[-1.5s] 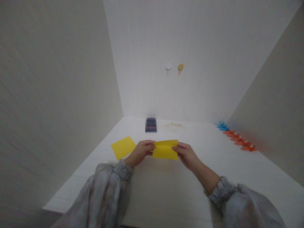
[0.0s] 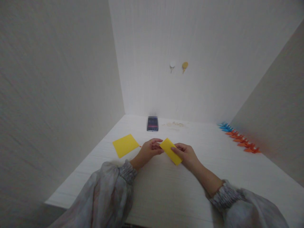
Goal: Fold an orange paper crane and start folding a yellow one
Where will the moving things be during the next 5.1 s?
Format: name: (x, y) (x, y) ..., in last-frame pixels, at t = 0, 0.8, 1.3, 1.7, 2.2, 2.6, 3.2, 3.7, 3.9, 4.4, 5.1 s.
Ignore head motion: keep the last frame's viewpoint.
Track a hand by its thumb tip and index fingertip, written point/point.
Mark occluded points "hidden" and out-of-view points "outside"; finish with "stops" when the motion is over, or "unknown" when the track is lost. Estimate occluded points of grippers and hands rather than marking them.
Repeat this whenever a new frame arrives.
folded yellow origami paper: (171, 151) (171, 151) (171, 151) (171, 151) (171, 152) (173, 159) stops
left hand: (164, 152)/(163, 142) (163, 148)/(163, 149) (164, 148)/(164, 148) (164, 148)/(164, 149) (164, 148)/(163, 149) (167, 152)/(165, 153) (167, 153)/(166, 154) (167, 153)/(166, 153) (167, 153)/(166, 153) (167, 153)/(166, 153) (166, 150)/(165, 151)

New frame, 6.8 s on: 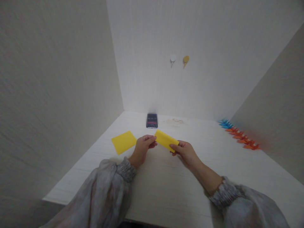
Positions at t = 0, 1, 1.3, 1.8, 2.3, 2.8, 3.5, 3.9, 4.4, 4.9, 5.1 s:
left hand: (156, 137)/(156, 139) (157, 137)/(156, 139) (156, 137)/(157, 138) (157, 136)/(157, 138) (156, 137)/(157, 138) (156, 137)/(157, 138) (156, 137)/(157, 138) (156, 137)/(157, 139) (157, 139)/(156, 141) (161, 143)/(160, 141) (161, 144)/(159, 142)

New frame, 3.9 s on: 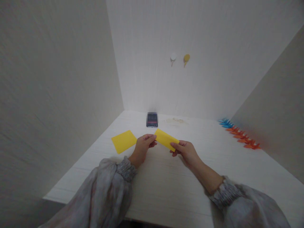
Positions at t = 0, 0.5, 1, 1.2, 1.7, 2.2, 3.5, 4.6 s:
folded yellow origami paper: (167, 140) (167, 141) (165, 145) (165, 145) (167, 149) (167, 150) (168, 152) (169, 154)
left hand: (157, 136)/(157, 138) (157, 138)/(157, 140) (161, 143)/(160, 141) (161, 143)/(159, 141) (163, 147)/(161, 145) (164, 148)/(161, 145) (165, 150)/(161, 146) (166, 152)/(163, 144)

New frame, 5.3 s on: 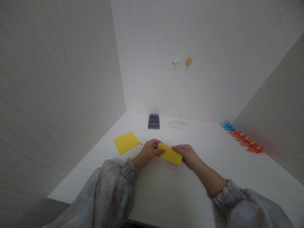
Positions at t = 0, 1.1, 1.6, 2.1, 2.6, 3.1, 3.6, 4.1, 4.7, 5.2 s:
folded yellow origami paper: (170, 154) (168, 152) (168, 155) (167, 157) stops
left hand: (167, 152)/(162, 145) (165, 152)/(162, 147) (166, 150)/(165, 150) (165, 151)/(164, 152) (164, 153)/(164, 153) (162, 153)/(163, 152) (164, 155)/(165, 155) (165, 156)/(165, 155) stops
right hand: (172, 147)/(172, 154) (172, 149)/(172, 154) (170, 152)/(172, 156) (169, 153)/(171, 156) (170, 156)/(170, 155) (170, 156)/(167, 152) (168, 156)/(165, 155) (169, 156)/(165, 156) (172, 157)/(168, 156) (172, 159)/(167, 150)

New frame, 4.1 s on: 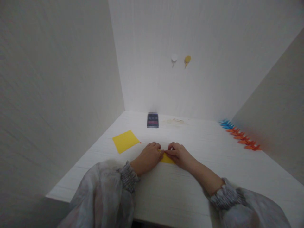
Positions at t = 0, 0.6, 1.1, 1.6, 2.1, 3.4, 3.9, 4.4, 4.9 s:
folded yellow origami paper: (166, 158) (165, 156) (166, 157) (165, 157) (162, 156) (165, 146) (167, 152) (166, 155) (166, 156)
left hand: (164, 154)/(164, 154) (163, 156)/(163, 153) (163, 155)/(164, 153) (163, 155)/(163, 152) (156, 157)/(155, 150) (162, 143)/(159, 141) (169, 149)/(167, 148) stops
right hand: (167, 154)/(164, 154) (171, 155)/(167, 154) (171, 157)/(166, 149) (168, 161)/(164, 152) (168, 161)/(165, 152) (175, 146)/(173, 146) (175, 146)/(175, 150) (172, 146)/(173, 152) (170, 147)/(171, 152)

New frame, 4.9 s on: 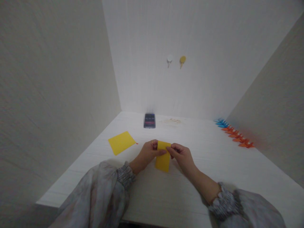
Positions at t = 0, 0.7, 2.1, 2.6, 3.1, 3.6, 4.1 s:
folded yellow origami paper: (163, 156) (164, 157) (161, 150) (163, 151) (164, 151) (167, 148) (167, 149)
left hand: (167, 151)/(165, 147) (168, 152)/(166, 148) (163, 144)/(160, 142) (166, 150)/(162, 143) (163, 144)/(163, 145) (164, 146)/(163, 142) (163, 147)/(162, 146)
right hand: (167, 148)/(168, 152) (167, 148)/(170, 153) (165, 152)/(165, 153) (166, 150)/(167, 153) (168, 150)/(169, 153) (171, 148)/(171, 151) (171, 148)/(168, 144)

